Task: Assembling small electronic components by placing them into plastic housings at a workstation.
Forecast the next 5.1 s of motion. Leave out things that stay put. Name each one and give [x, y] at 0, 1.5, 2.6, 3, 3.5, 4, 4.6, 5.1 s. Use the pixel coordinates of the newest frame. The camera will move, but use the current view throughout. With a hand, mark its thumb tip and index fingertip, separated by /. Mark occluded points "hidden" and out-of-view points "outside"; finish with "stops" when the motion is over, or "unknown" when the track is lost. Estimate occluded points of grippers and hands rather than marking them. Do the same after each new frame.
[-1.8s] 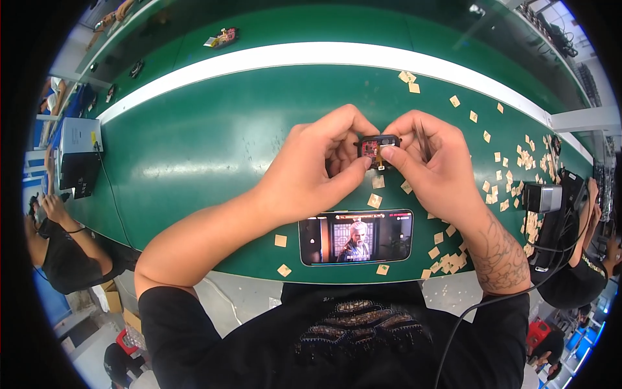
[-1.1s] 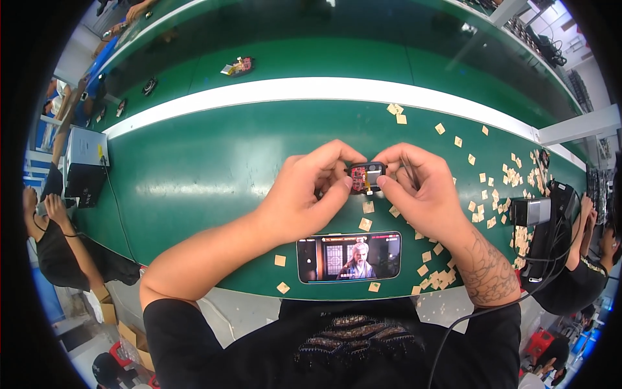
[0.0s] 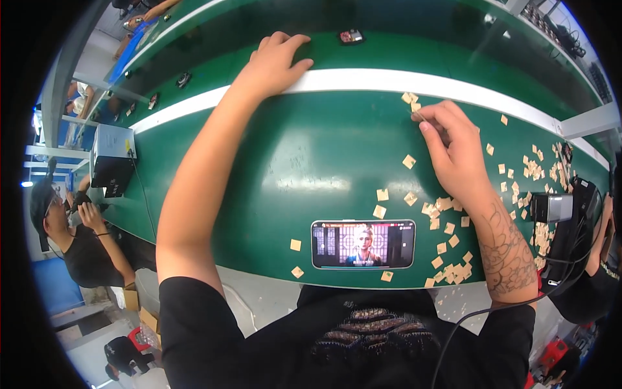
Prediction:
small black housing with red circuit board and battery: hidden [346, 163] [346, 167] [347, 166] [346, 166] [343, 171] [362, 173] [365, 176]
metal tweezers: [420, 117] [382, 177] [408, 176] [407, 174] [387, 186] [397, 181] hidden hidden
left hand: [308, 54]/[307, 37] [360, 193]/[368, 156] [349, 193]/[362, 183] [351, 196]/[365, 181] [352, 194]/[361, 178] [353, 194]/[362, 172] [354, 195]/[364, 167] [331, 182]/[347, 162]
right hand: [426, 123]/[419, 117] [401, 192]/[394, 178] [397, 181]/[386, 166] [398, 182]/[387, 164] [392, 185]/[377, 166] [382, 184]/[376, 166] [380, 183]/[370, 169] [358, 173]/[360, 169]

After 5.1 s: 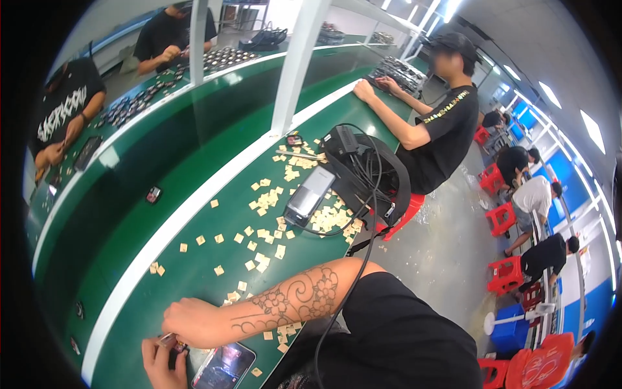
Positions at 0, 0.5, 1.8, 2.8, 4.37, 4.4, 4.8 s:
small black housing with red circuit board and battery: [175, 345] [172, 348] [111, 252] stops
small black housing with red circuit board and battery: [80, 310] [80, 310] hidden [156, 330] [163, 330] stops
metal tweezers: hidden [187, 313] hidden [174, 311] [179, 319] [178, 317] [176, 296]
left hand: [182, 357]/[172, 340] [191, 350]/[174, 332] [93, 290]/[86, 272] [175, 334]/[156, 316] [182, 337]/[165, 317] stops
right hand: [184, 338]/[182, 335] [185, 329]/[176, 320] [165, 290]/[171, 289] [177, 308]/[169, 309] [187, 313]/[180, 312] [186, 312]/[179, 311] [179, 295]/[172, 295]

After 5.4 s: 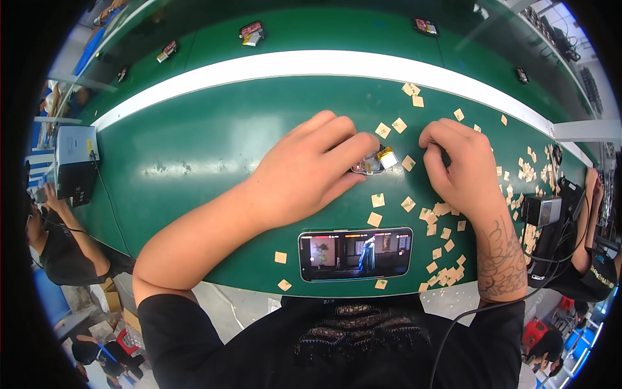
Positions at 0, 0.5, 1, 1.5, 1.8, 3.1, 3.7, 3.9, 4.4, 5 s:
small black housing with red circuit board and battery: [369, 162] [375, 174] [371, 166] [370, 177] [369, 177] [384, 174] [402, 152] [406, 155] [394, 105] [397, 68]
metal tweezers: [411, 153] [408, 165] [411, 166] [406, 169] [413, 165] [406, 155] hidden hidden hidden hidden
left hand: [354, 178]/[371, 148] [356, 185]/[371, 161] [355, 185]/[370, 167] [357, 185]/[369, 162] [361, 183]/[374, 158] [361, 180]/[380, 158] [380, 152]/[383, 136] [381, 151]/[384, 136] [368, 99]/[371, 81] [351, 26]/[360, 2]
right hand: [431, 149]/[427, 145] [395, 169]/[389, 154] [400, 168]/[393, 149] [385, 171]/[382, 153] [387, 167]/[386, 152] [386, 161]/[381, 143] [396, 146]/[394, 134] [398, 148]/[396, 137] [412, 128]/[418, 111] [424, 117]/[419, 118]

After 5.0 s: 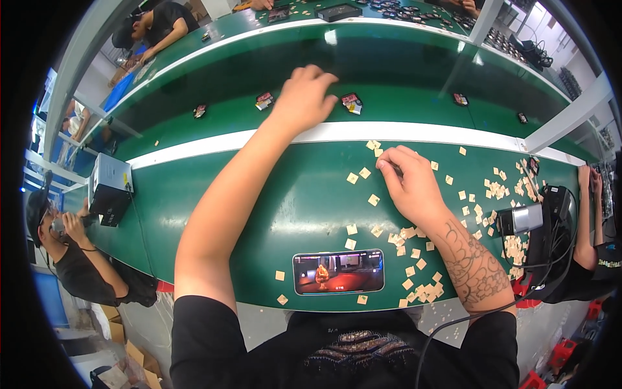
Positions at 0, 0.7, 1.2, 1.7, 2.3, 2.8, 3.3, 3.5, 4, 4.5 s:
small black housing with red circuit board and battery: [363, 133] [380, 106] stops
small black housing with red circuit board and battery: [352, 102] [336, 191] [325, 193] [328, 195] [325, 195] [327, 202] [334, 201] [338, 195] [315, 120] hidden
small black housing with red circuit board and battery: [264, 100] [264, 100] [264, 100] [264, 100] [264, 100] [264, 100] [264, 100] [264, 100] [264, 100] [338, 92]
metal tweezers: hidden [355, 199] [363, 197] [377, 192] [363, 197] [368, 200] [378, 184] [374, 187] hidden hidden
left hand: [329, 100]/[334, 79] [345, 208]/[346, 180] [339, 215]/[342, 184] [334, 217]/[344, 199] [335, 218]/[341, 201] [337, 219]/[341, 192] [336, 217]/[346, 201] [341, 209]/[349, 185] [312, 121]/[311, 111] [338, 97]/[352, 78]
right hand: [385, 164]/[382, 165] [363, 205]/[354, 199] [369, 204]/[362, 195] [363, 198]/[356, 186] [359, 203]/[350, 189] [355, 203]/[351, 195] [362, 191]/[359, 180] [359, 197]/[358, 181] [371, 169]/[374, 154] [378, 158]/[379, 159]

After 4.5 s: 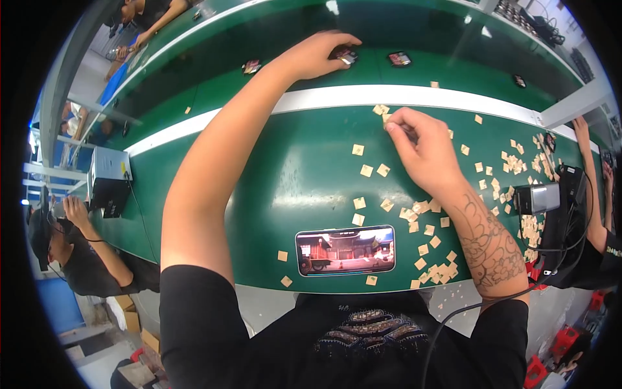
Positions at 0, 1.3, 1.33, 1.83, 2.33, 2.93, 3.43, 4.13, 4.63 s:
small black housing with red circuit board and battery: [344, 55] [321, 170] [322, 171] [324, 170] [333, 172] [332, 171] [334, 174] [340, 166] [345, 171]
small tan backing paper square: hidden hidden hidden [369, 164] [377, 165] [368, 173] [367, 174] [317, 151] [285, 138]
left hand: [345, 64]/[359, 43] [347, 193]/[356, 156] [348, 193]/[358, 156] [348, 192]/[354, 154] [348, 198]/[355, 181] [346, 194]/[352, 176] [348, 195]/[355, 167] [344, 191]/[354, 178] [346, 191]/[360, 171]
right hand: [390, 127]/[391, 128] [378, 185]/[368, 176] [378, 184]/[367, 175] [378, 172]/[371, 157] [386, 176]/[377, 163] [371, 178]/[363, 162] [370, 178]/[362, 168] [391, 138]/[395, 139] [366, 178]/[363, 159]

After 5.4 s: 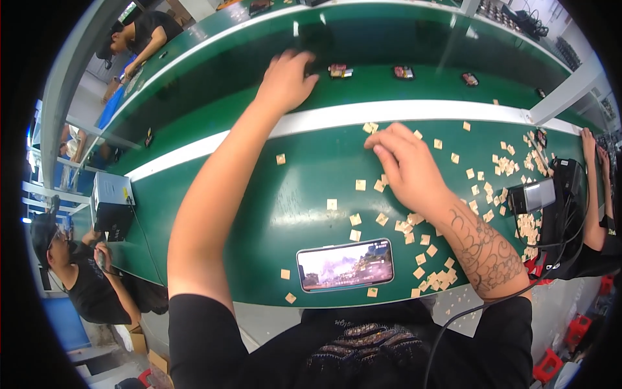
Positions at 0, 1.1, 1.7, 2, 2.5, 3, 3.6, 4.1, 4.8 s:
small black housing with red circuit board and battery: [340, 71] [359, 187] [362, 192] [361, 193] [362, 195] [364, 194] [362, 196] [362, 196] [357, 191]
metal tweezers: hidden [363, 185] [367, 190] [366, 190] [375, 175] [391, 176] [380, 185] [376, 186] [391, 168]
left hand: [312, 78]/[311, 59] [337, 201]/[345, 172] [342, 205]/[348, 174] [344, 205]/[348, 174] [345, 209]/[351, 173] [344, 213]/[353, 195] [345, 211]/[349, 188] [347, 210]/[349, 181] [344, 212]/[352, 195]
right hand: [379, 149]/[373, 145] [386, 191]/[376, 182] [384, 199]/[375, 185] [387, 202]/[383, 193] [366, 182]/[360, 167] [381, 193]/[373, 179] [365, 194]/[360, 180] [364, 192]/[360, 185] [372, 175]/[370, 165]

